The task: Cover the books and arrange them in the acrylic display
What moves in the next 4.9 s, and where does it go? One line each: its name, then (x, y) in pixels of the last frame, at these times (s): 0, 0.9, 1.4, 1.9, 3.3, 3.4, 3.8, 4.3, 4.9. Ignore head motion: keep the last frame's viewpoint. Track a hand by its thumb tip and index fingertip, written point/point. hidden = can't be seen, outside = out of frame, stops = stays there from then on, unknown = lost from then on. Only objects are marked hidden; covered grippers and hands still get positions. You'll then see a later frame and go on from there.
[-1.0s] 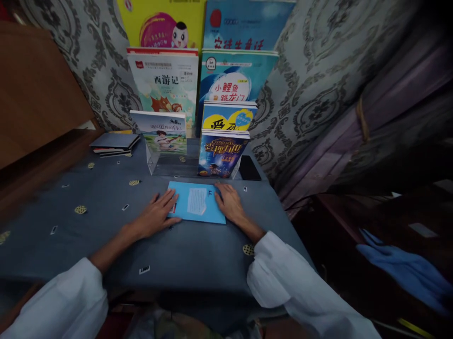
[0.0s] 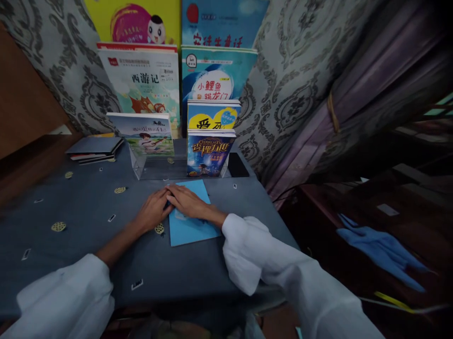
blue paperback with a girl on the cover: (192, 212) (192, 212) (191, 208) (185, 221) (187, 206) (185, 206) (183, 208) (183, 206) (176, 215)
left hand: (173, 203)/(176, 193) (214, 235)/(220, 221) (218, 249)/(226, 235) (194, 270)/(210, 265) (176, 215)/(176, 196) (176, 217)/(177, 197) (176, 232)/(176, 203) (175, 224)/(170, 220) (162, 213)/(150, 223)
right hand: (165, 198)/(164, 188) (202, 188)/(195, 180) (201, 191)/(195, 183) (206, 209)/(206, 198) (201, 200)/(199, 188) (201, 208)/(199, 193) (199, 230)/(199, 206) (206, 228)/(202, 213) (201, 218)/(199, 215)

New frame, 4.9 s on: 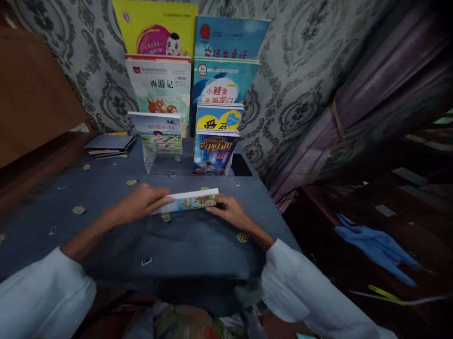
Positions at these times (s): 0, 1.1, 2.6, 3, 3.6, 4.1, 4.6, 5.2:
blue paperback with a girl on the cover: (184, 201) (194, 203) (198, 201) (195, 206) (179, 205) (168, 182) (155, 123) (162, 131)
left hand: (173, 197)/(161, 207) (180, 192)/(183, 183) (210, 229)/(220, 219) (188, 198)/(184, 186) (168, 175)/(167, 177) (160, 182)/(154, 172) (140, 124)/(132, 118) (147, 130)/(140, 117)
right hand: (205, 207)/(204, 205) (183, 195)/(179, 187) (208, 192)/(208, 183) (207, 211)/(205, 197) (191, 205)/(193, 186) (185, 189)/(183, 180) (176, 119)/(172, 119) (181, 129)/(177, 128)

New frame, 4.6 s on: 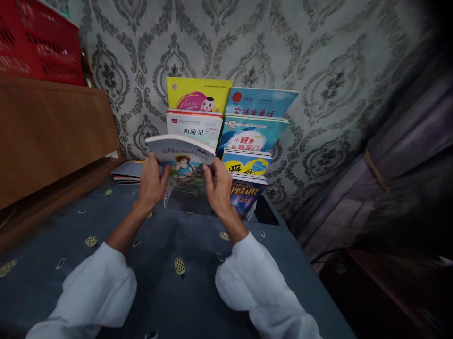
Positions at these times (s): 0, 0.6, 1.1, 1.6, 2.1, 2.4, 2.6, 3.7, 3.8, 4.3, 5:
left hand: (169, 164)/(162, 157) (172, 167)/(168, 155) (171, 166)/(171, 162) (170, 159)/(172, 160) (171, 158)/(172, 159) (171, 157)/(168, 149) (175, 157)/(178, 143) (177, 157)/(187, 145) (177, 157)/(187, 145) (179, 159)/(187, 144) (144, 187)/(141, 177)
right hand: (205, 165)/(200, 163) (205, 170)/(201, 168) (207, 175)/(201, 171) (205, 173)/(202, 166) (204, 173)/(202, 164) (204, 174)/(203, 162) (204, 174)/(204, 164) (206, 165)/(202, 151) (208, 164)/(203, 151) (216, 159)/(209, 147) (229, 156)/(218, 143)

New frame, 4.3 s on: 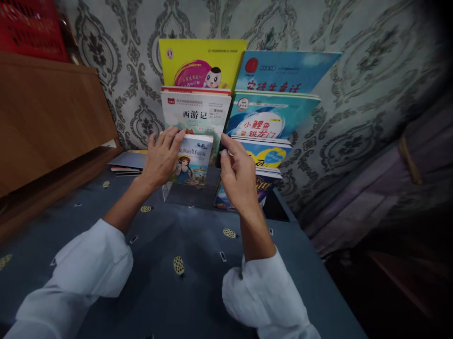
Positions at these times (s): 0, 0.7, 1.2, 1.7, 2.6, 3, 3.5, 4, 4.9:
thin gray notebook: (131, 160) (131, 160) (133, 159) (132, 159) (130, 159) (123, 175) (120, 204) (142, 222) (193, 264)
left hand: (176, 149)/(186, 131) (142, 179)/(139, 169) (145, 173)/(144, 162) (144, 167)/(136, 170) (136, 171)/(136, 168) (123, 189)/(127, 189) (127, 221)/(132, 217) unknown
right hand: (220, 149)/(212, 133) (237, 145)/(224, 128) (233, 147)/(217, 130) (226, 148)/(209, 137) (219, 154)/(200, 144) (220, 156)/(200, 147) (192, 185)/(171, 177) (114, 279)/(112, 274) (192, 243)/(190, 224)

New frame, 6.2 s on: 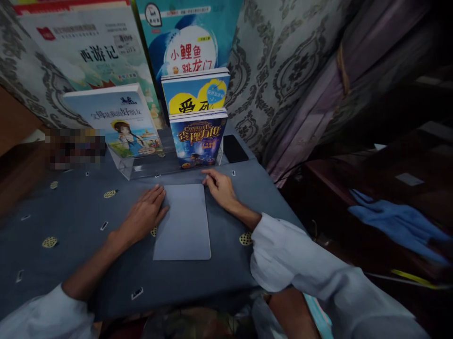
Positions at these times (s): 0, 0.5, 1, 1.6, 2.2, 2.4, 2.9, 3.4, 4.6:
left hand: (167, 206)/(167, 193) (170, 204)/(169, 191) (176, 200)/(180, 189) (190, 195)/(199, 184) (194, 200)/(206, 196) (197, 210)/(209, 206) (205, 253)/(222, 250) (163, 192)/(171, 187) (161, 198)/(170, 190)
right hand: (206, 178)/(197, 173) (204, 179)/(196, 174) (203, 181)/(195, 177) (204, 180)/(196, 175) (201, 182)/(193, 179) (200, 182)/(194, 180) (200, 183)/(193, 181) (185, 200)/(178, 195) (214, 257)/(197, 235)

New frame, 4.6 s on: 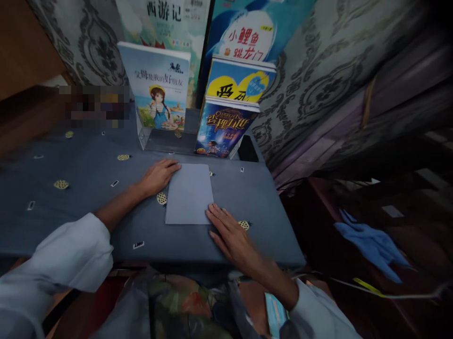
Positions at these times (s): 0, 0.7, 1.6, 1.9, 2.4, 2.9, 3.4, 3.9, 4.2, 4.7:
thin gray notebook: (190, 192) (192, 234) (198, 170) (197, 182) stops
left hand: (173, 172)/(182, 168) (163, 214)/(182, 205) (178, 187)/(173, 191) (175, 190)/(168, 196) (181, 173)/(182, 162) (181, 173)/(182, 162) (181, 175)/(182, 162) (202, 176)/(203, 162) (207, 185)/(212, 171) (207, 203)/(217, 194)
right hand: (212, 232)/(203, 209) (224, 267)/(205, 258) (213, 190)/(213, 197) (211, 192)/(214, 197) (212, 185)/(211, 184) (195, 172)/(192, 160) (210, 169)/(207, 160) stops

